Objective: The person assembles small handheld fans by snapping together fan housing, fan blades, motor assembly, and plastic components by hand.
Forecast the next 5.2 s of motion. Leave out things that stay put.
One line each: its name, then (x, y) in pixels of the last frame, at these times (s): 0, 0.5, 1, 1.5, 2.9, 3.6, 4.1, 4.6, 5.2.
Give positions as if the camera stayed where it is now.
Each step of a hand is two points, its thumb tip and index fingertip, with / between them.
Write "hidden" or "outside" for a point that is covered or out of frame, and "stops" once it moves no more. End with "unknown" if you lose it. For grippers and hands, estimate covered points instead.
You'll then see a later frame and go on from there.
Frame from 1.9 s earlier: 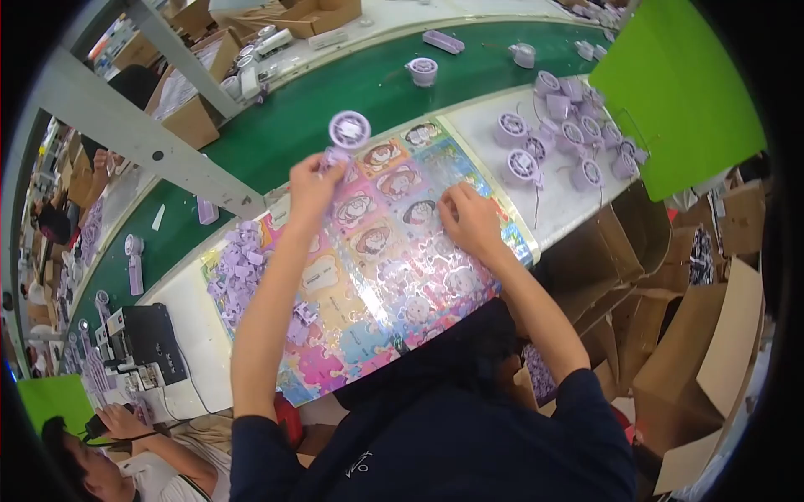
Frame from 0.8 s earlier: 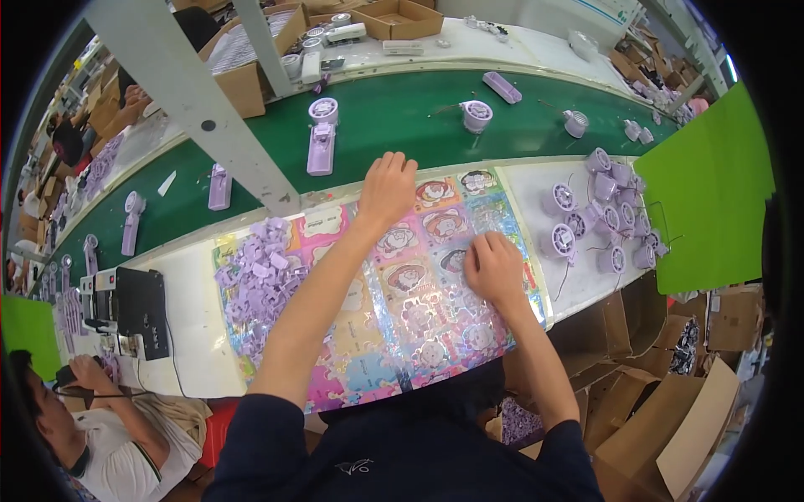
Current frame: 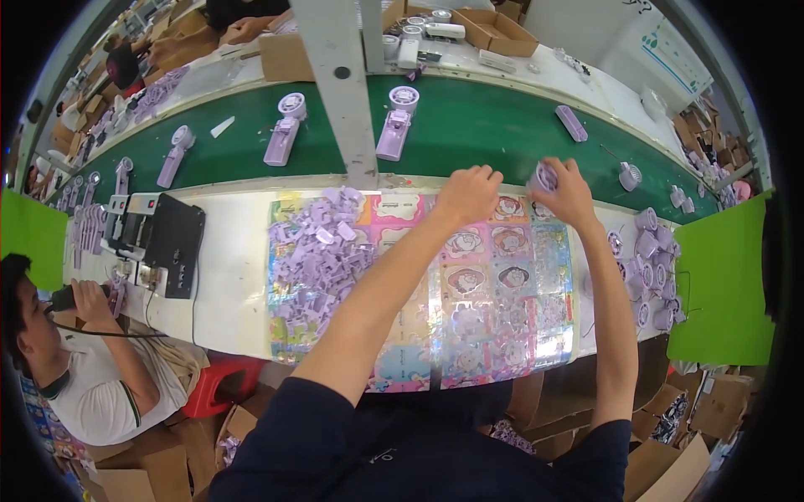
round purple fan head: (544, 178) (487, 255) (478, 280) (454, 289) (450, 292) (455, 305) (453, 306) (526, 257) (538, 254)
purple fan handle shell: (572, 123) (572, 123) (572, 123) (572, 123) (572, 123) (572, 123) (572, 123) (572, 123) (502, 111)
small purple hinge bracket: hidden hidden (350, 212) (475, 243) (475, 280) (473, 284) (471, 283) (536, 233) (532, 231)
left hand: (492, 190)/(491, 182) (499, 278)/(486, 235) (482, 312)/(479, 280) (460, 304)/(465, 268) (454, 306)/(463, 273) (455, 284)/(458, 273) (456, 281)/(455, 284) (462, 260)/(460, 257) (467, 270)/(467, 265)
right hand: (533, 195)/(546, 163) (491, 259)/(492, 241) (348, 230)/(353, 218) (491, 240)/(487, 228) (471, 277)/(470, 260) (474, 291)/(475, 268) (468, 288)/(467, 274) (534, 227)/(529, 230) (504, 129)/(513, 119)

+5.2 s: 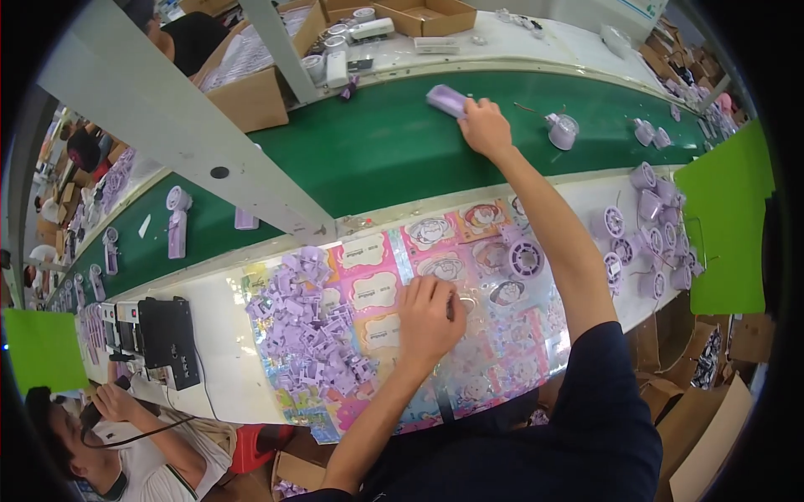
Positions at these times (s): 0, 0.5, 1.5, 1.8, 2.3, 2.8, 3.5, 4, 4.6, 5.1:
round purple fan head: (524, 259) (519, 285) (505, 345) (498, 352) (492, 302) (376, 120) (342, 121) stops
purple fan handle shell: (448, 102) (439, 311) (474, 394) (469, 389) (455, 342) (369, 164) (348, 167) stops
round purple fan head: (562, 131) (562, 131) (562, 131) (562, 131) (562, 131) (562, 131) (562, 131) (535, 177) (435, 351) (444, 347)
small purple hinge bracket: (511, 235) (502, 269) (477, 345) (475, 350) (465, 319) (371, 141) (345, 143) stops
left hand: (451, 296)/(448, 291) (442, 301)/(432, 270) (461, 366)/(466, 324) (466, 362)/(467, 331) (458, 320)/(452, 298) (372, 146)/(354, 143) (512, 125)/(507, 102) (535, 165)/(535, 157) (440, 317)/(433, 303) (443, 312)/(432, 300)
right hand: (457, 120)/(463, 106) (462, 265)/(461, 242) (505, 361)/(503, 336) (510, 366)/(495, 350) (508, 324)/(522, 296) (512, 276)/(521, 275) (514, 277)/(524, 283) (519, 276)/(527, 280) (518, 285)/(525, 292) (365, 359)/(352, 344)

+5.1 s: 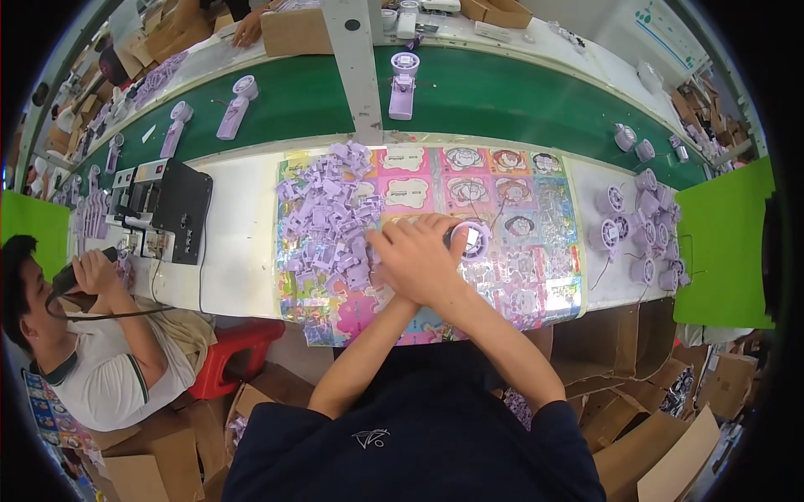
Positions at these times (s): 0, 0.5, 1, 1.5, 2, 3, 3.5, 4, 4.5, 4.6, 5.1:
round purple fan head: (470, 240) (468, 239) (470, 251) (459, 261) (463, 274) (574, 206) (584, 205) stops
round purple fan head: (624, 137) (624, 137) (624, 137) (624, 137) (624, 137) (624, 137) (587, 124) (508, 149) (481, 232) (474, 250) (469, 250)
small purple hinge bracket: (374, 255) (501, 226) (484, 231) (471, 246) (469, 261) (580, 191) hidden hidden hidden hidden hidden
left hand: (463, 231)/(455, 218) (469, 237)/(464, 221) (475, 257)/(467, 232) (462, 255)/(459, 244) (456, 262)/(454, 260) (461, 256)/(464, 252) (470, 267)/(472, 260) (473, 254)/(457, 224) (489, 261)/(465, 218) (496, 264)/(470, 218) (482, 262)/(470, 222)
right hand: (382, 259)/(375, 238) (495, 221)/(506, 219) (479, 233)/(486, 229) (472, 254)/(474, 238) (466, 271)/(468, 256) (582, 185)/(583, 185) (589, 138)/(596, 110) (509, 167)/(519, 139) (407, 245)/(407, 225) (392, 258)/(389, 243) (489, 206)/(490, 196)

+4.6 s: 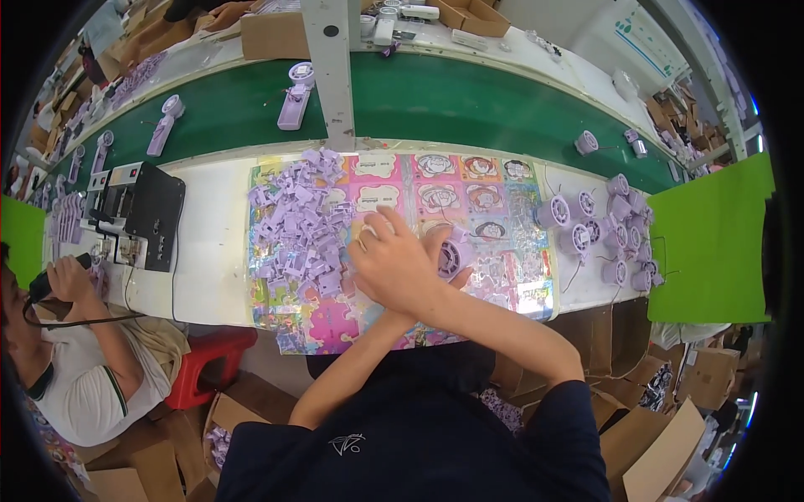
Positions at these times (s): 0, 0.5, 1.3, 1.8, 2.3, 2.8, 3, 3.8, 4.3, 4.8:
round purple fan head: (448, 257) (444, 254) (453, 257) (454, 258) (437, 271) (434, 278) (458, 245) (538, 191) stops
round purple fan head: (587, 143) (587, 143) (587, 143) (587, 143) (587, 143) (587, 143) (587, 143) (555, 133) (448, 233) (446, 255)
small purple hinge bracket: hidden (469, 205) (480, 228) (455, 238) (446, 252) (442, 260) (466, 218) hidden hidden hidden
left hand: (470, 271)/(445, 226) (456, 269)/(445, 230) (450, 272)/(441, 235) (448, 272)/(443, 236) (436, 263)/(432, 242) (429, 259)/(428, 257) (438, 246)/(438, 233) (447, 265)/(448, 252) (464, 260)/(439, 212) (465, 267)/(457, 231)
right hand: (367, 265)/(365, 250) (464, 215)/(466, 205) (473, 243)/(478, 226) (461, 239)/(465, 234) (444, 261)/(450, 241) (440, 265)/(440, 253) (467, 219)/(465, 212) (544, 145)/(554, 123) (459, 246)/(458, 204) (349, 272)/(336, 254)

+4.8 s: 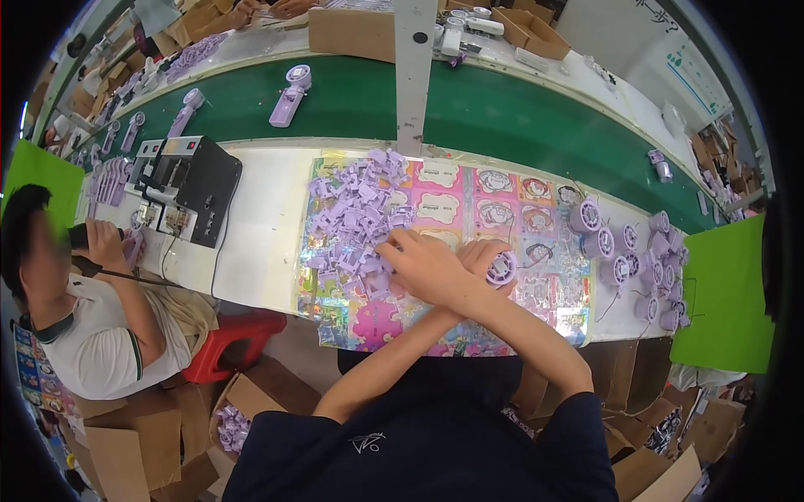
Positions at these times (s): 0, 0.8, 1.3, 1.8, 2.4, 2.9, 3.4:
round purple fan head: (500, 269) (506, 255) (503, 281) (510, 285) (501, 298) (506, 314) (588, 277)
small purple hinge bracket: hidden (537, 251) (509, 285) (499, 279) (485, 289) (479, 296) (595, 282)
left hand: (510, 283)/(508, 246) (505, 282)/(510, 244) (482, 300)/(494, 266) (482, 301)/(494, 266) (476, 294)/(475, 286) (467, 297)/(467, 295) (483, 281)/(485, 274)
right hand: (399, 273)/(389, 254) (542, 264)/(548, 252) (517, 286)/(518, 278) (504, 277)/(498, 267) (486, 296)/(492, 278) (477, 307)/(476, 294) (593, 280)/(591, 272)

